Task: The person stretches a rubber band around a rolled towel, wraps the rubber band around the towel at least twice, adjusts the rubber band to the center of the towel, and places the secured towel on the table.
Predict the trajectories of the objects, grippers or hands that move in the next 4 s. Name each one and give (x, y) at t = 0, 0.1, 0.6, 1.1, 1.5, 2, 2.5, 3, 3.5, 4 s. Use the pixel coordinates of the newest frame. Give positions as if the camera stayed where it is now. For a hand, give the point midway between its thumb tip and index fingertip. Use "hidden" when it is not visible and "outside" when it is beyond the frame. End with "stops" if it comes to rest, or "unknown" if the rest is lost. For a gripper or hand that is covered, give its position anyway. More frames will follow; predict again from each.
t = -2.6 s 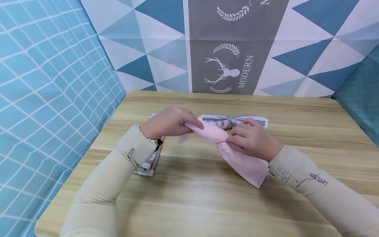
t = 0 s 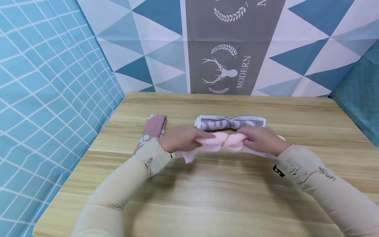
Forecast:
light pink towel: (224, 142) (224, 146) (219, 152) (221, 151) (219, 152) (220, 151) (224, 150) (230, 134) (234, 137) (233, 133)
tan rubber band: (226, 140) (225, 146) (221, 152) (224, 153) (221, 154) (224, 153) (225, 149) (231, 134) (236, 137) (234, 133)
left hand: (206, 141) (206, 145) (209, 148) (208, 146) (207, 148) (201, 146) (198, 145) (201, 134) (204, 139) (205, 133)
right hand: (238, 139) (236, 142) (219, 149) (223, 151) (220, 151) (221, 154) (231, 151) (257, 136) (258, 141) (249, 135)

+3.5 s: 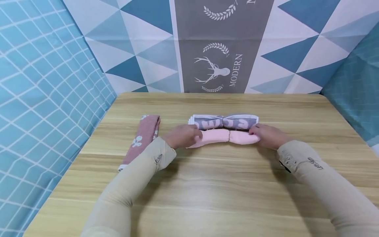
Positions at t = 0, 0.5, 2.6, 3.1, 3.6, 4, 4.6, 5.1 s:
mauve floral towel: (141, 142) (141, 142) (140, 147) (139, 146) (146, 144) (158, 135) (200, 129) (215, 143)
tan rubber band: (229, 136) (227, 132) (222, 132) (222, 132) (222, 132) (222, 132) hidden hidden
tan rubber band: hidden hidden (287, 159) (290, 156) (294, 151) (304, 144) (276, 116) (255, 115)
left hand: (197, 139) (198, 133) (139, 137) (144, 127) (154, 125) (167, 119) (202, 131) (227, 142)
right hand: (251, 139) (242, 133) (297, 161) unknown

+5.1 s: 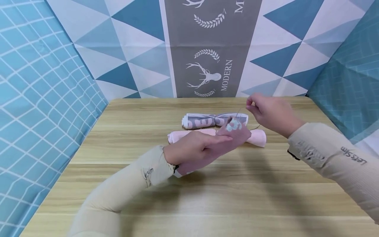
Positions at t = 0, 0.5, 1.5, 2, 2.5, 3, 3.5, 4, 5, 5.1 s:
mauve floral towel: (214, 147) (215, 149) (209, 146) (211, 148) (211, 147) (217, 133) (206, 154) (203, 143) (187, 123) (188, 122)
tan rubber band: (248, 118) (226, 124) (223, 122) (224, 125) (221, 130) (215, 142) (211, 135) (207, 136) (206, 115) (207, 111)
left hand: (221, 145) (226, 141) (204, 140) (204, 144) (207, 138) (216, 150) (214, 145) (199, 136) (184, 108) (184, 107)
right hand: (246, 108) (229, 119) (236, 129) (236, 131) (229, 141) (214, 148) (212, 142) (210, 137) (235, 125) (237, 123)

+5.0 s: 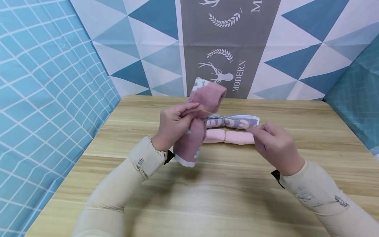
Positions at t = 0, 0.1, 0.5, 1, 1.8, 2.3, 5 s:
mauve floral towel: (198, 124) (199, 123) (205, 125) (203, 123) (213, 131) (218, 140) (226, 160)
tan rubber band: (218, 117) (219, 113) (229, 125) (231, 124) (234, 128) (224, 138) (234, 141)
left hand: (196, 108) (196, 108) (202, 107) (202, 106) (212, 123) (220, 135) (231, 146)
right hand: (247, 128) (249, 126) (246, 153) (256, 155) (241, 132) (225, 141) unknown

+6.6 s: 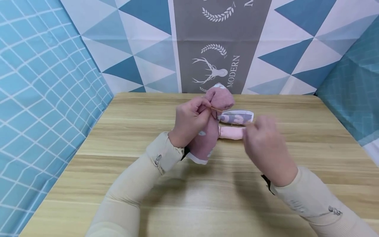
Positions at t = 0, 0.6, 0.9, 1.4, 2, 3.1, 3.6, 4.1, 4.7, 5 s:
mauve floral towel: (211, 125) (209, 130) (208, 129) (208, 134) (208, 152) (224, 140) (230, 143) (226, 137) (227, 145) (226, 151)
tan rubber band: (221, 113) (220, 120) (225, 114) (222, 119) hidden (223, 121) (235, 130) (230, 118) (222, 132) (219, 141)
left hand: (205, 106) (205, 111) (204, 109) (207, 114) (222, 137) (218, 120) (227, 125) (221, 114) (220, 121) (215, 137)
right hand: (245, 129) (235, 141) (250, 121) (238, 124) (227, 139) (225, 126) (234, 127) (229, 122) (228, 132) (221, 152)

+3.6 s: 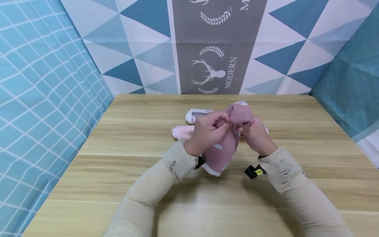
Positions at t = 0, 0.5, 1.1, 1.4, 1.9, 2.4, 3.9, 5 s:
mauve floral towel: (228, 140) (224, 134) (226, 141) (225, 148) (231, 154) (229, 147) (228, 150) (237, 157)
tan rubber band: (233, 126) (228, 116) (220, 130) (218, 138) (219, 148) (212, 135) (208, 125) (215, 140)
left hand: (225, 122) (220, 112) (219, 118) (214, 134) (214, 148) (201, 125) (207, 119) (208, 138)
right hand: (232, 124) (228, 120) (226, 129) (220, 149) (230, 156) (227, 147) (221, 148) (232, 151)

